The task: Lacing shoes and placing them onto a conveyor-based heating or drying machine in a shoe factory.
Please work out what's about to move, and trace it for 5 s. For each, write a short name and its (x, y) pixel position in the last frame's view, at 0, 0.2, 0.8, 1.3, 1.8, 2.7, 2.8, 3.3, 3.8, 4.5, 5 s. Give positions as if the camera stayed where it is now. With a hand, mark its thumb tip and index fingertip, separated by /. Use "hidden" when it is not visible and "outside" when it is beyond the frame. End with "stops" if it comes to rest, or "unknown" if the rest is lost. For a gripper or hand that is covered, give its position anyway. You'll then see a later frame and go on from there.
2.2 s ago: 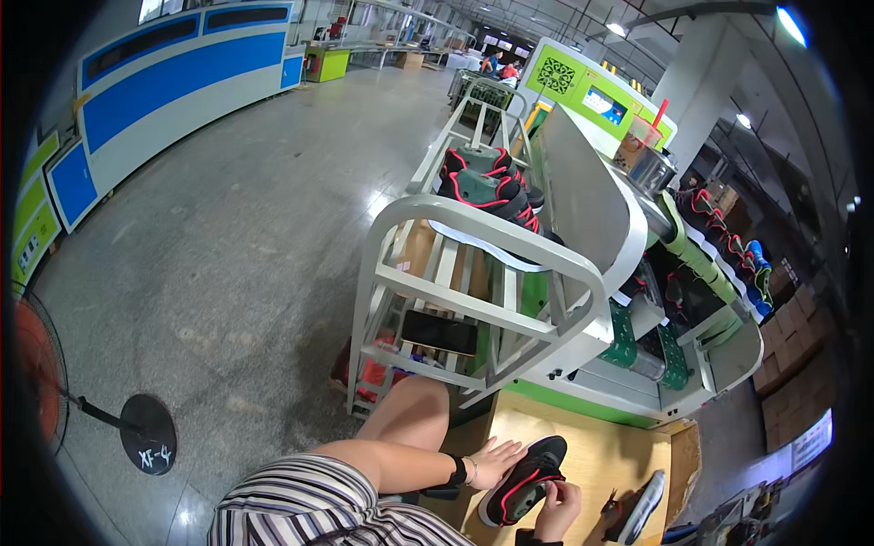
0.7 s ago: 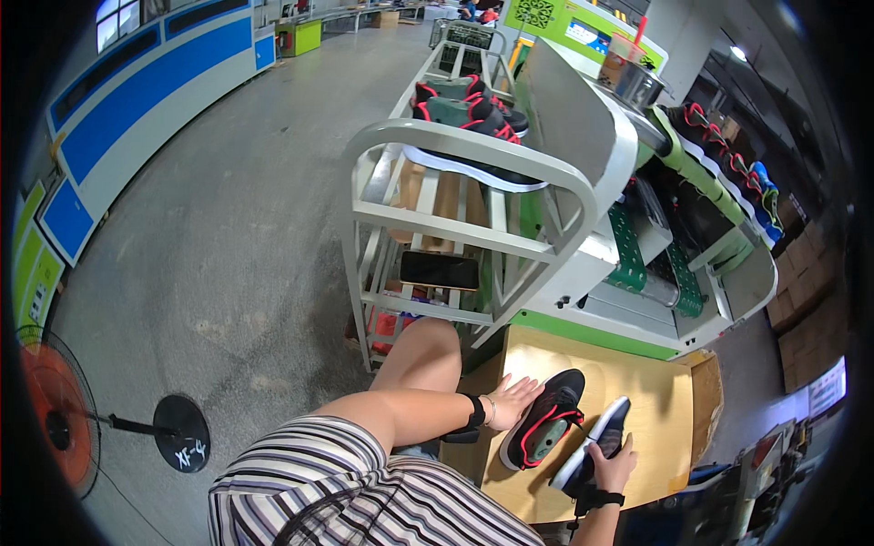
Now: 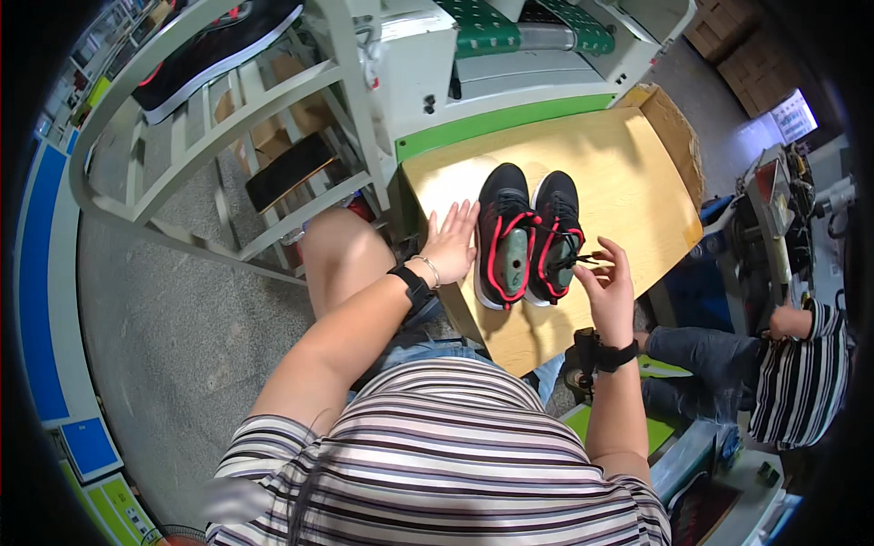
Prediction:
black sneaker with red trim: (504, 235) (504, 235) (504, 235) (504, 235) (504, 235) (518, 217) (531, 172) outside outside stops
black sneaker with red trim: (554, 238) (556, 233) (558, 227) (550, 230) (560, 229) (609, 230) (639, 190) outside outside outside hidden
black sneaker with red trim: hidden hidden hidden (564, 139) (564, 139) (564, 139) (564, 139) (564, 139) (572, 184) (499, 215) (506, 214)
black sneaker with red trim: hidden hidden hidden hidden hidden hidden hidden hidden (628, 112) (628, 112) (644, 216)
right hand: (575, 270)/(596, 243) (569, 260)/(573, 253) (565, 247)/(575, 242) (574, 253)/(573, 240) (566, 233)/(572, 230) (614, 263)/(629, 242) (642, 229)/(659, 210) (563, 29)/(598, 4) (566, 199)/(573, 188) (549, 136)/(579, 117) (640, 233)/(660, 229)

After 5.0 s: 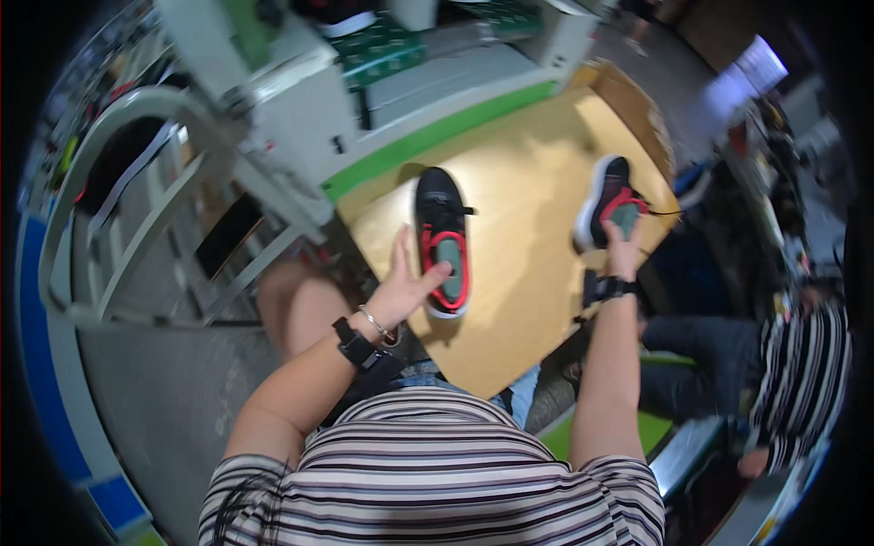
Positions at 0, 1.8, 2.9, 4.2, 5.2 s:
black sneaker with red trim: (442, 240) (411, 274) (411, 277) outside outside
black sneaker with red trim: (608, 205) (486, 258) (485, 259) outside outside
black sneaker with red trim: hidden hidden (505, 152) (505, 152) (513, 275)
left hand: (447, 264)/(403, 230) (416, 285)/(422, 271) (399, 293)/(398, 271) outside (487, 321)/(480, 264)
right hand: (609, 222)/(632, 212) (515, 257)/(512, 247) (504, 264)/(512, 243) (510, 8)/outside (502, 297)/(520, 266)

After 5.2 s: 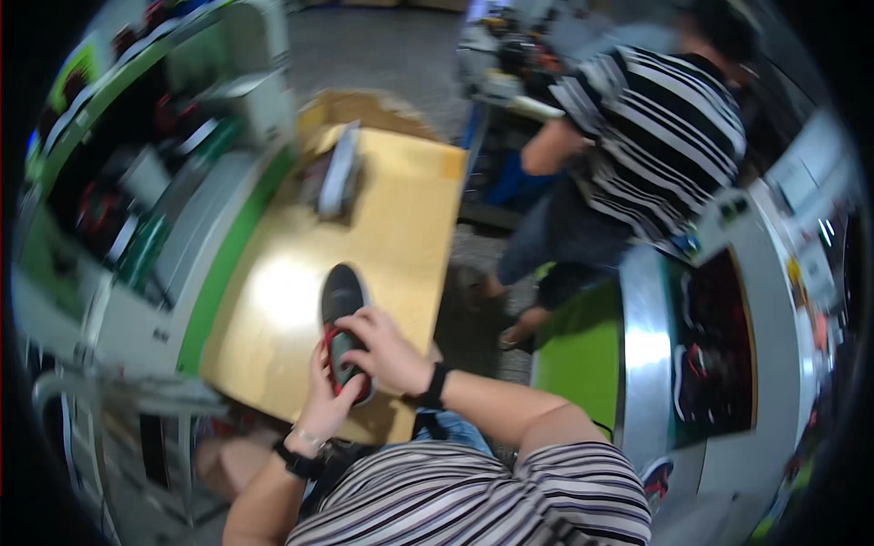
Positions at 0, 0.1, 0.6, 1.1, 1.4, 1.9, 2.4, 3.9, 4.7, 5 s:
black sneaker with red trim: (345, 332) (350, 331) (357, 334) (359, 337) (362, 335) (249, 345) (231, 358) (218, 372) stops
black sneaker with red trim: (335, 172) (335, 172) (335, 172) (335, 172) (335, 172) (335, 172) (335, 172) (291, 376) stops
black sneaker with red trim: hidden hidden hidden hidden hidden hidden hidden (285, 259) (285, 259) (308, 243)
left hand: (360, 379)/(325, 340) (353, 376)/(322, 335) (356, 370)/(325, 336) (353, 341)/(307, 294) (362, 356)/(322, 306) (240, 365)/(204, 334) (265, 370)/(224, 351) (300, 338)/(295, 334) (300, 357)/(303, 343) (302, 384)/(303, 367)
right hand: (350, 355)/(343, 323) (355, 341)/(360, 324) (338, 317)/(341, 307) (351, 314)/(347, 303) (348, 324)/(355, 308) (359, 333)/(360, 323) (309, 280)/(311, 245) (346, 416)/(333, 360) (305, 305)/(292, 296) (319, 297)/(293, 251)

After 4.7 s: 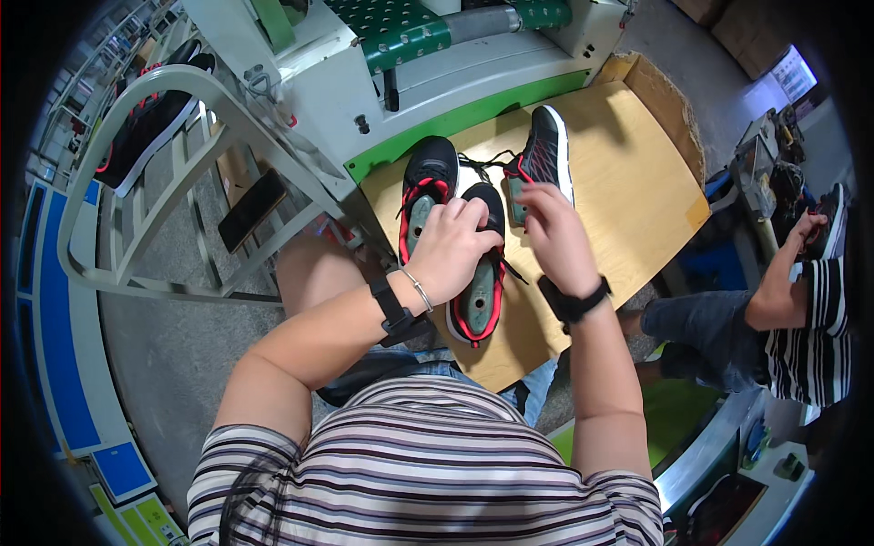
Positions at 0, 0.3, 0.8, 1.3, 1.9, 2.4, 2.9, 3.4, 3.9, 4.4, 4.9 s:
black sneaker with red trim: (477, 265) (473, 262) (478, 263) (478, 263) (478, 263) (478, 263) (478, 263) (473, 158) (387, 4) outside outside
black sneaker with red trim: (541, 164) (555, 164) (540, 277) (538, 282) (542, 279) (540, 279) (540, 278) (611, 158) outside outside outside
left hand: (481, 251)/(495, 242) (464, 274)/(482, 263) (470, 267)/(484, 254) (438, 279)/(452, 270) (446, 284)/(457, 277) (446, 280)/(457, 273) (488, 323)/(469, 239) (442, 129)/(435, 82) outside outside outside
right hand: (525, 214)/(520, 197) (523, 212)/(538, 159) (556, 323)/(570, 299) (538, 235)/(531, 223) (574, 306)/(569, 291) (568, 290)/(559, 276) (567, 311)/(598, 274) (638, 193)/(650, 175) (517, 16)/outside outside (593, 45)/(599, 53)

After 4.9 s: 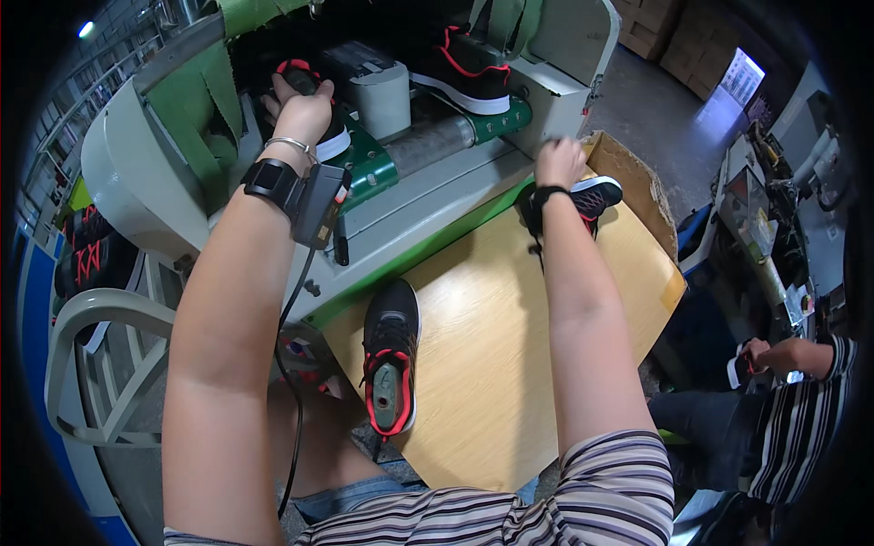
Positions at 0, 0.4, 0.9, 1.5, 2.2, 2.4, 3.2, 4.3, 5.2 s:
black sneaker with red trim: (309, 106) (295, 103) (283, 120) (283, 120) hidden hidden hidden hidden hidden
black sneaker with red trim: (580, 203) (523, 288) (477, 368) (435, 371) (446, 384) (443, 401) (446, 393) (449, 392) (453, 378)
black sneaker with red trim: hidden (502, 276) (502, 276) (502, 276) (540, 361) (516, 423) (516, 439) (516, 437) (553, 386)
left hand: (331, 81)/(273, 74) (345, 75)/(293, 54) (401, 366)/(369, 315) (487, 445)/(489, 389) (464, 443)/(429, 373) (457, 369)/(461, 347) (447, 406)/(453, 391) (461, 378)/(460, 344) (440, 370)/(452, 333)
right hand: (551, 134)/(558, 139) (483, 341)/(506, 316) (476, 413)/(510, 390) (478, 315)/(476, 301) (544, 395)/(585, 342) (534, 454)/(563, 403) (538, 452)/(538, 440) (542, 407)/(530, 396) (586, 404)/(593, 380)

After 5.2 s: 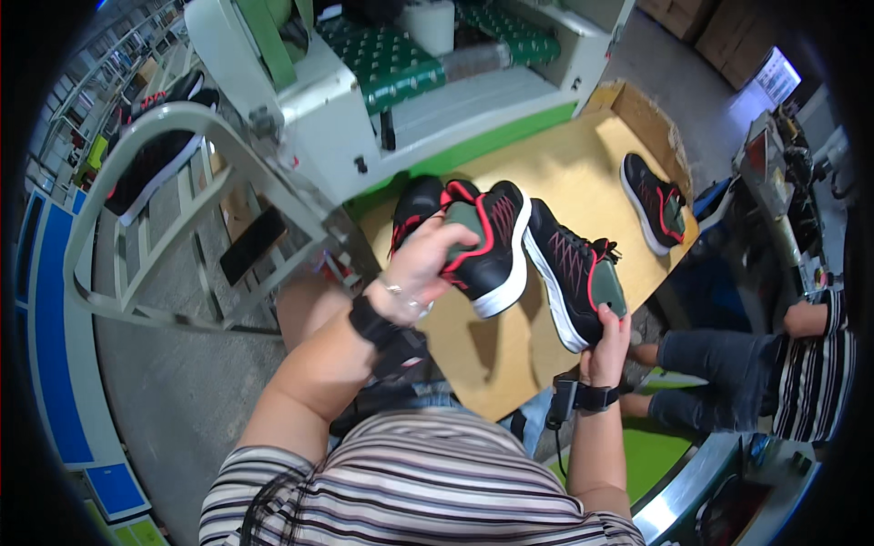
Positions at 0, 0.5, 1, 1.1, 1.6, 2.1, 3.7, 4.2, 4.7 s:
black sneaker with red trim: (414, 212) (414, 212) (414, 212) (414, 212) (419, 242) stops
black sneaker with red trim: (485, 246) (379, 32) (377, 31) (364, 43) hidden hidden hidden hidden hidden
black sneaker with red trim: (574, 273) outside (493, 15) (493, 15) hidden hidden hidden hidden hidden
black sneaker with red trim: (653, 203) (653, 203) (641, 222) (606, 258) (477, 277) (474, 279) (481, 277) (479, 278) (482, 272)
black sneaker with red trim: hidden hidden hidden hidden (521, 146) (521, 146) (521, 146) (584, 305) (589, 302)
left hand: (474, 235)/(486, 209) (398, 21)/(336, 1) (405, 4)/(333, 0) (446, 44)/(383, 17) (429, 256)/(424, 208) (454, 282)/(458, 243) (493, 314)/(495, 261) (493, 316)/(496, 261) (501, 311)/(476, 244)
right hand: (602, 307)/(609, 288) (511, 36)/outside (632, 235)/(657, 233) (604, 284)/(628, 282) (474, 323)/(508, 308) (504, 290)/(506, 285) (614, 316)/(635, 295) (611, 291)/(618, 296) (571, 335)/(612, 314)

